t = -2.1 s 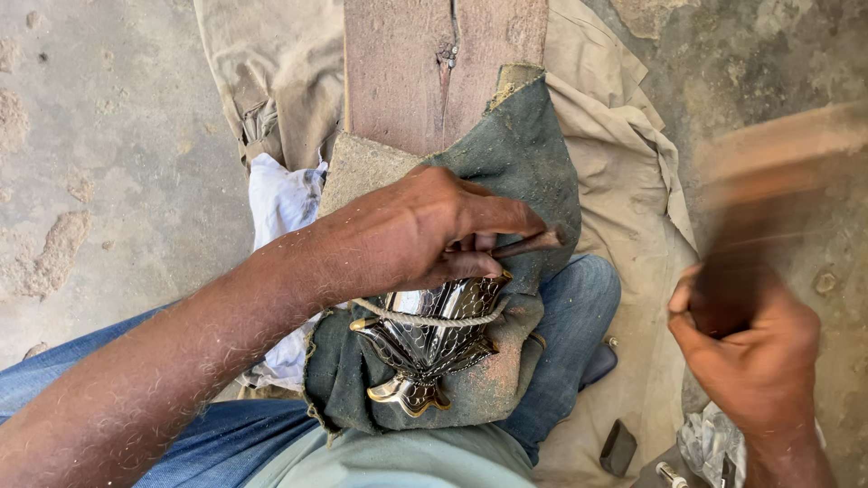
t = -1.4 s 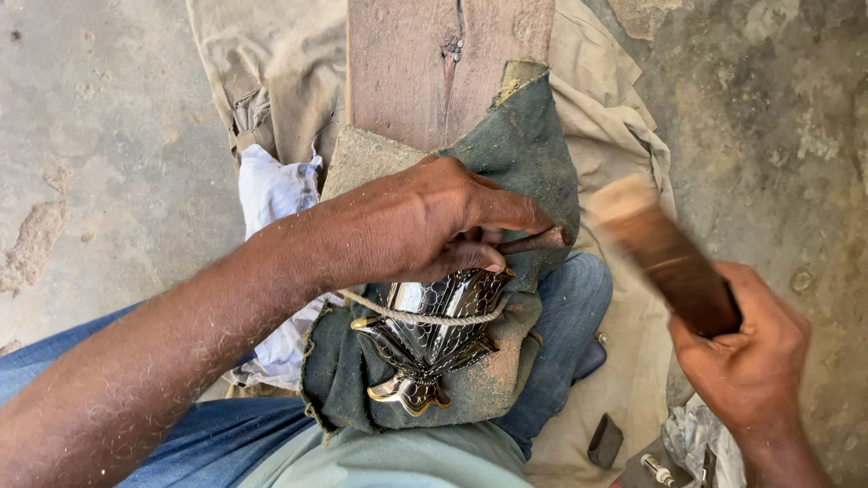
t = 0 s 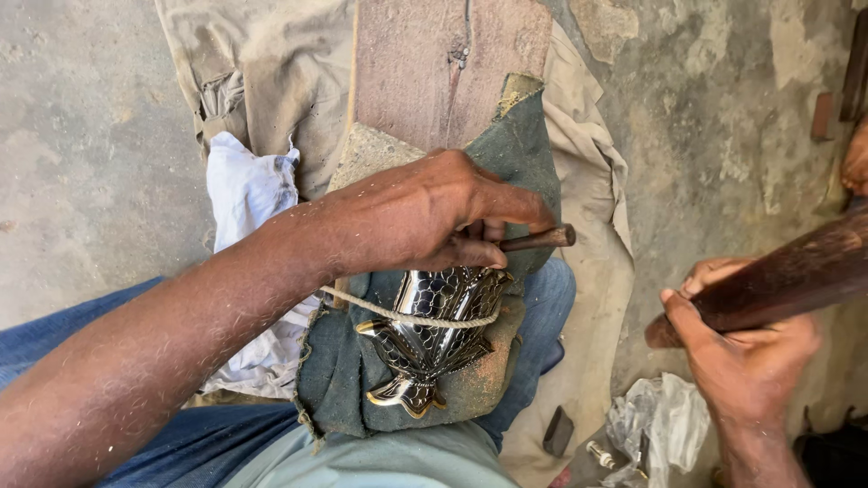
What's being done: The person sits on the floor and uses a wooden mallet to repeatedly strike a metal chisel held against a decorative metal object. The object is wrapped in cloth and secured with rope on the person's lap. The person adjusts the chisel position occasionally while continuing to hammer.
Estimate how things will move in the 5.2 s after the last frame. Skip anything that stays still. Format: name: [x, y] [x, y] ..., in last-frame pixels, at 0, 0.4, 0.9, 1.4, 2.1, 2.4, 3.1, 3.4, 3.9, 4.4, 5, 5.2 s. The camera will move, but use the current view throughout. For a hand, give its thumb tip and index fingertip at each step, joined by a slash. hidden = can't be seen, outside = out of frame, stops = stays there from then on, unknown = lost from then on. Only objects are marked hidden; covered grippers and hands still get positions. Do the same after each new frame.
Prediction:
dark wooden mallet stick: [787, 278] [807, 270] [830, 239] [725, 229] [851, 248] [749, 160] [650, 136] [796, 31] [867, 44] [751, 50] [752, 25] [790, 19]
small metal chisel: [523, 243] [521, 239] [524, 238] [506, 234] [458, 154] [456, 166] [456, 169] [461, 168] [466, 166] [460, 163] [451, 158] [449, 161]
left hand: [499, 268]/[549, 224] [500, 266]/[555, 219] [492, 265]/[547, 221] [488, 265]/[537, 215] [472, 190]/[454, 162] [476, 196]/[457, 148] [480, 194]/[445, 182] [481, 199]/[460, 172] [484, 204]/[474, 160] [481, 196]/[462, 179] [473, 195]/[467, 153] [471, 194]/[458, 162]
right hand: [682, 296]/[708, 280] [685, 293]/[706, 285] [713, 305]/[728, 284] [738, 304]/[750, 275] [736, 265]/[788, 205] [809, 272]/[834, 186] [799, 248]/[805, 124] [843, 170]/[827, 37] [758, 132]/[777, 59] [709, 118]/outside [745, 101]/[732, 41] [821, 157]/[776, 70]

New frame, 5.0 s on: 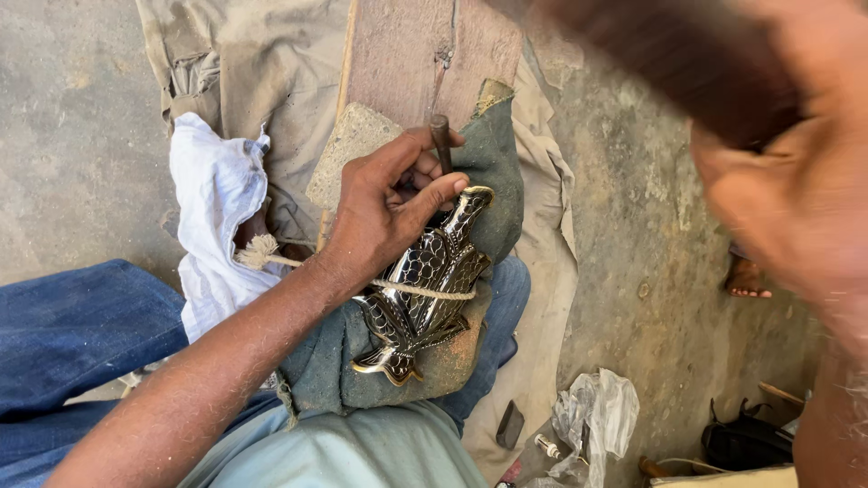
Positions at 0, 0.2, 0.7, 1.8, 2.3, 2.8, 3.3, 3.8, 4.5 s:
dark wooden mallet stick: [685, 61] [706, 62] [795, 59] [701, 46] [711, 66] [690, 77] [599, 119] [805, 131] [700, 289]
small metal chisel: [443, 153] [441, 156] [451, 152] [449, 156] [453, 158] [461, 158] [458, 164] [456, 160] [551, 200]
left hand: [462, 187]/[457, 150] [460, 186]/[448, 158] [461, 192]/[459, 152] [462, 193]/[463, 146] [464, 195]/[467, 147] [469, 195]/[470, 157] [462, 205]/[467, 156] [462, 202]/[470, 156] [533, 225]/[566, 190]
right hand: [681, 116]/[672, 71] [727, 163]/[696, 98] [713, 133]/[695, 72] [691, 129]/[679, 81] [705, 121]/[708, 88] [704, 160]/[685, 117] [674, 166]/[650, 138] [722, 129]/[740, 105] [590, 343]/[625, 308]

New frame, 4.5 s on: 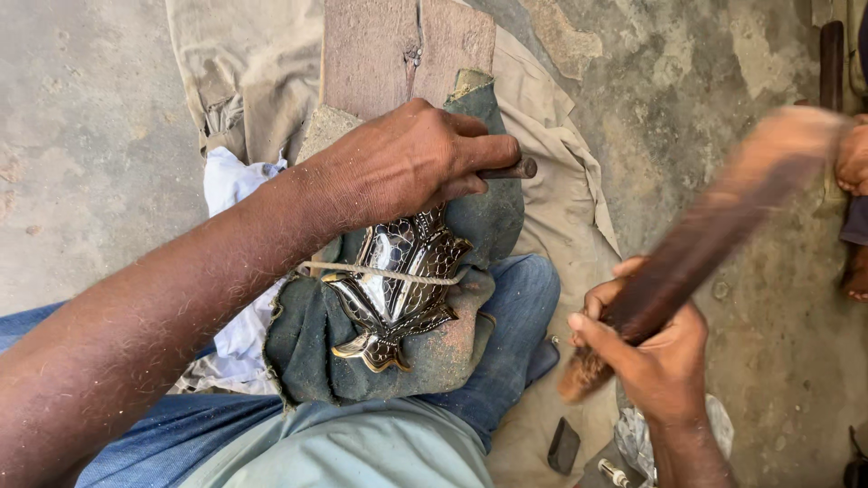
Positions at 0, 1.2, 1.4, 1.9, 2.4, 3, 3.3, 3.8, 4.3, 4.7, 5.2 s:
dark wooden mallet stick: [698, 244] [611, 236] [620, 237] [666, 216] [774, 210] [657, 162] [589, 183] [587, 183] [632, 150] [602, 160] [629, 112]
small metal chisel: [499, 171] [504, 176] [506, 177] [499, 174] [498, 171] [470, 161] [458, 159] [452, 161] [446, 163] [447, 160] [439, 160]
left hand: [487, 198]/[513, 159] [490, 196]/[519, 163] [488, 195]/[523, 166] [485, 190]/[516, 160] [483, 187]/[513, 154] [467, 181]/[486, 141] [464, 180]/[465, 153] [459, 179]/[464, 151] [452, 183]/[459, 152] [456, 182]/[455, 162] [441, 182]/[445, 155]
right hand: [585, 320]/[619, 278] [617, 279]/[647, 266] [625, 276]/[654, 259] [646, 257]/[676, 250] [653, 261]/[694, 240] [650, 240]/[685, 207] [640, 226]/[672, 201] [641, 226]/[672, 202] [648, 240]/[679, 219] [651, 237]/[685, 202] [630, 211]/[664, 190]

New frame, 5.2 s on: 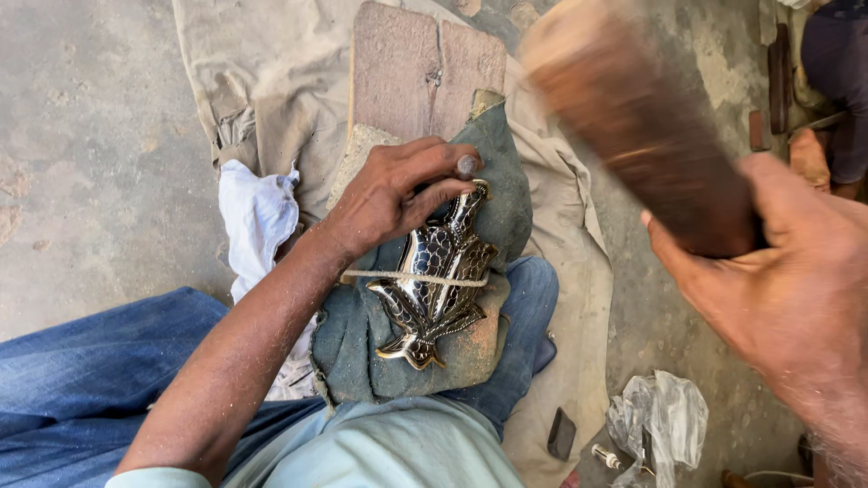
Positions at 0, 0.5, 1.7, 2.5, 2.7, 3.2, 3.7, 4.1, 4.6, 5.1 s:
dark wooden mallet stick: [651, 136] [597, 167] [772, 68] [577, 162] [576, 160] [575, 167] [567, 274] [494, 316] [514, 312] [621, 326]
small metal chisel: [464, 171] [432, 155] [441, 158] hidden hidden hidden [350, 192] [356, 218] [441, 196] [525, 213]
left hand: [466, 192]/[470, 166] [454, 175]/[451, 147] [451, 178]/[444, 149] [450, 191]/[448, 167] [453, 186]/[443, 170] [448, 185]/[442, 169] [372, 209]/[359, 189] [376, 222]/[356, 206] [456, 220]/[456, 198] [505, 222]/[527, 198]
right hand: [650, 222]/[680, 204] [644, 204]/[664, 214] [678, 147]/[681, 147] [698, 193]/[670, 147] [685, 200]/[663, 126] [680, 197]/[676, 160] [528, 313]/[539, 286] [472, 342]/[478, 316] [488, 345]/[498, 316] [529, 358]/[554, 336]

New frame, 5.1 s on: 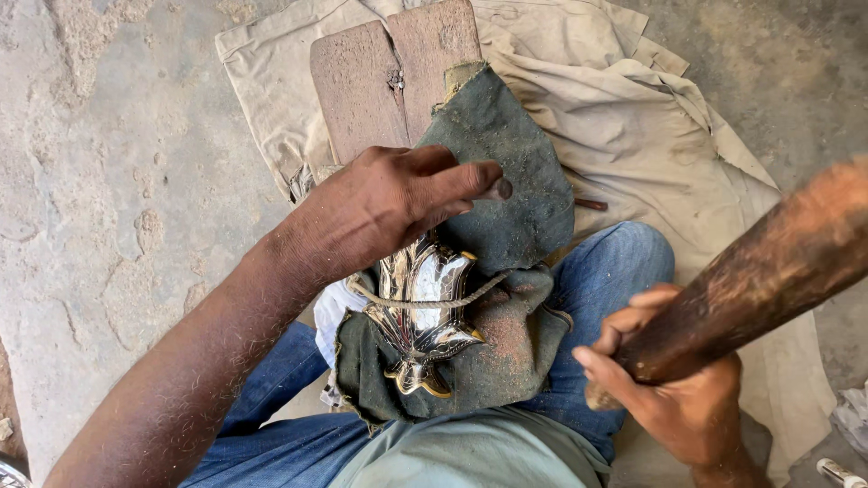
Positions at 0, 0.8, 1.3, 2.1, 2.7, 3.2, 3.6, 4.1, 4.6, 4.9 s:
dark wooden mallet stick: [739, 296] [640, 279] [602, 278] [639, 283] [754, 305] [723, 284] [713, 288] [620, 272] [741, 241] [805, 188]
small metal chisel: [491, 191] [501, 216] [494, 220] [495, 219] [499, 227] [499, 218] [489, 221] [459, 188] [427, 152] [430, 156]
left hand: [467, 209]/[489, 174] [464, 223]/[511, 200] [471, 225]/[510, 200] [467, 231]/[503, 206] [460, 215]/[503, 207] [451, 210]/[499, 199] [452, 211]/[497, 200] [450, 202]/[497, 194] [434, 182]/[438, 139] [441, 191]/[439, 153]
right hand: [595, 350]/[625, 320] [597, 322]/[633, 335] [597, 321]/[625, 312] [607, 316]/[644, 310] [619, 318]/[659, 301] [634, 320]/[666, 318] [640, 318]/[678, 306] [652, 320]/[690, 302] [648, 304]/[676, 291] [678, 310]/[712, 286]

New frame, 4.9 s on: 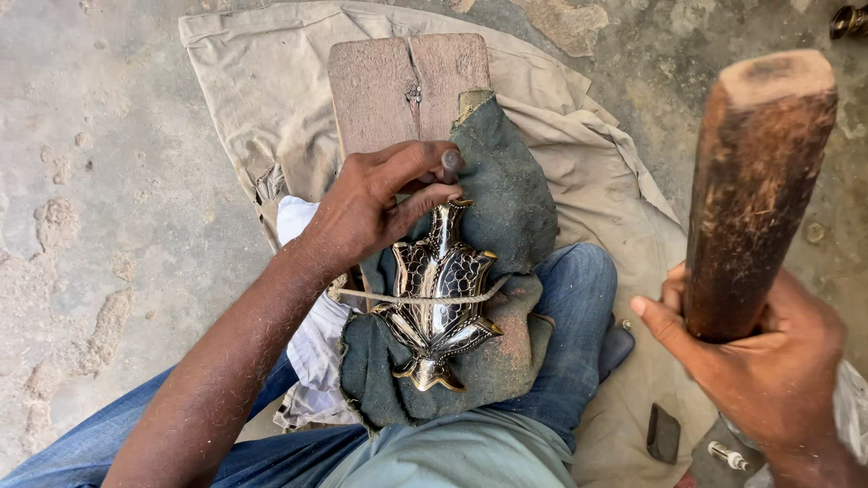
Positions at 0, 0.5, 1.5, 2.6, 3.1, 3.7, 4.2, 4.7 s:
dark wooden mallet stick: [746, 210] [565, 248] [595, 277] [538, 217] [539, 197] [581, 217] [647, 192] [628, 258]
small metal chisel: [449, 168] [420, 193] [365, 239] hidden hidden hidden [314, 241] [410, 199]
left hand: [457, 200]/[457, 166] [443, 211]/[445, 188] [395, 260]/[379, 252] [406, 240]/[411, 221] [407, 239]/[411, 219] [428, 222]/[422, 191] [328, 189]/[306, 205] [432, 221]/[418, 184]
right hand: [653, 309]/[680, 287] [633, 296]/[657, 266] [570, 308]/[579, 280] [605, 213]/[617, 184] [599, 210]/[621, 172] [617, 229]/[612, 200] [609, 259]/[625, 247] [574, 303]/[593, 283]

